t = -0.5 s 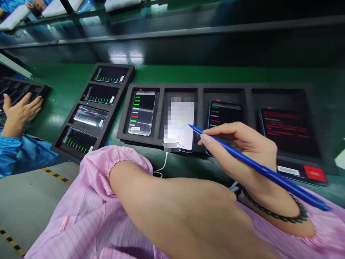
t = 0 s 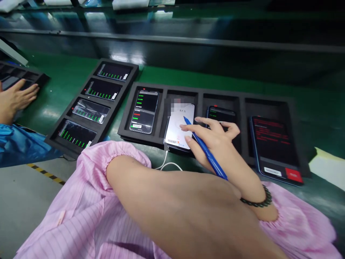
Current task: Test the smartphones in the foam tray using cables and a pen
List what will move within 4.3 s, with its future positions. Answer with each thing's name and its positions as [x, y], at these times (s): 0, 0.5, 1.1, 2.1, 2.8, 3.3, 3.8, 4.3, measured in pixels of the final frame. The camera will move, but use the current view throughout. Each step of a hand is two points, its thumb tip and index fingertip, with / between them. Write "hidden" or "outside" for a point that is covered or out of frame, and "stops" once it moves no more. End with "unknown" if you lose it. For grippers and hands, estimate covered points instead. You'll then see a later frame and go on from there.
blue pen: [205, 149] [187, 154] [209, 170] [306, 128] [251, 112] [252, 115] [258, 116] [267, 120]
white earphone cable: hidden [167, 160] [183, 198] [200, 207] [210, 212] [211, 208] [209, 207] [219, 231]
smartphone with white label: [180, 125] [180, 125] [182, 127] [181, 117] stops
smartphone with white label: [222, 119] [222, 119] [222, 119] [226, 134] [222, 132] [224, 135] [228, 138] [230, 141]
right hand: [188, 134]/[182, 131] [177, 144]/[168, 141] [185, 157]/[186, 149] [276, 112]/[268, 113] [230, 108]/[229, 111] [227, 111]/[231, 112] [225, 121]/[241, 110] [234, 124]/[246, 113]

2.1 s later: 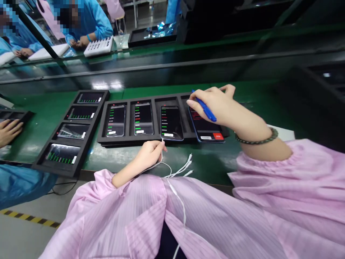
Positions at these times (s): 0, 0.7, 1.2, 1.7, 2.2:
blue pen: [204, 107] [182, 106] [183, 107] [185, 107] [189, 108]
white earphone cable: [169, 181] [174, 180] [174, 177] [173, 178] [179, 190]
left hand: [165, 142]/[165, 154] [174, 138]/[168, 151] [174, 137]/[165, 149] [172, 141]/[168, 154] [175, 191]/[188, 195]
right hand: [186, 102]/[188, 104] [170, 106]/[172, 108] [169, 108]/[173, 108] [170, 115]/[176, 105] [173, 115]/[179, 107]

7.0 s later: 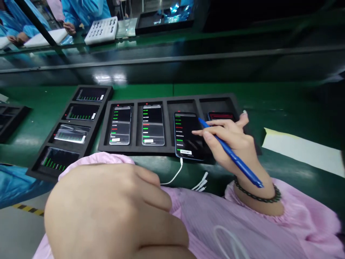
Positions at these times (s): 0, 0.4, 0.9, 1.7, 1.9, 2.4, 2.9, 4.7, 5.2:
blue pen: [230, 153] [212, 154] [265, 152] [275, 164] [271, 163] [271, 164] [246, 164] hidden [217, 170]
white earphone cable: [226, 239] [223, 225] [222, 225] [232, 219] [231, 217] [230, 213] [222, 211] hidden hidden
left hand: [193, 249]/outside [195, 242]/outside [189, 236]/outside [191, 214]/[174, 241] [195, 219]/[175, 244] [200, 214]/[180, 240] [181, 217]/[156, 236] unknown
right hand: [204, 133]/[196, 135] [191, 138]/[187, 139] [235, 131]/[219, 125] [215, 154]/[209, 156] [213, 154]/[207, 156] [215, 154]/[207, 158] [207, 141]/[199, 139] unknown

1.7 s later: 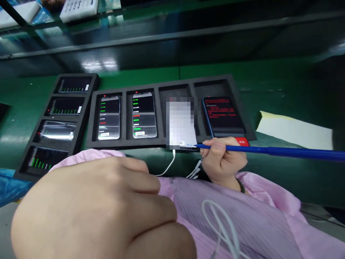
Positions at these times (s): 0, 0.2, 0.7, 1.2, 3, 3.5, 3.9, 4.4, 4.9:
blue pen: [270, 150] [265, 150] [265, 151] [239, 153] hidden [209, 159] [197, 155] [196, 156] [209, 154]
white earphone cable: [220, 224] [219, 222] [218, 218] [209, 215] hidden hidden hidden [165, 253] [162, 244]
left hand: [173, 224]/[158, 247] [178, 229]/[158, 250] [183, 225]/[164, 246] [163, 224]/[139, 242] unknown
right hand: [208, 143]/[202, 145] [206, 143]/[199, 145] [208, 143]/[200, 147] [200, 130]/[192, 128] unknown

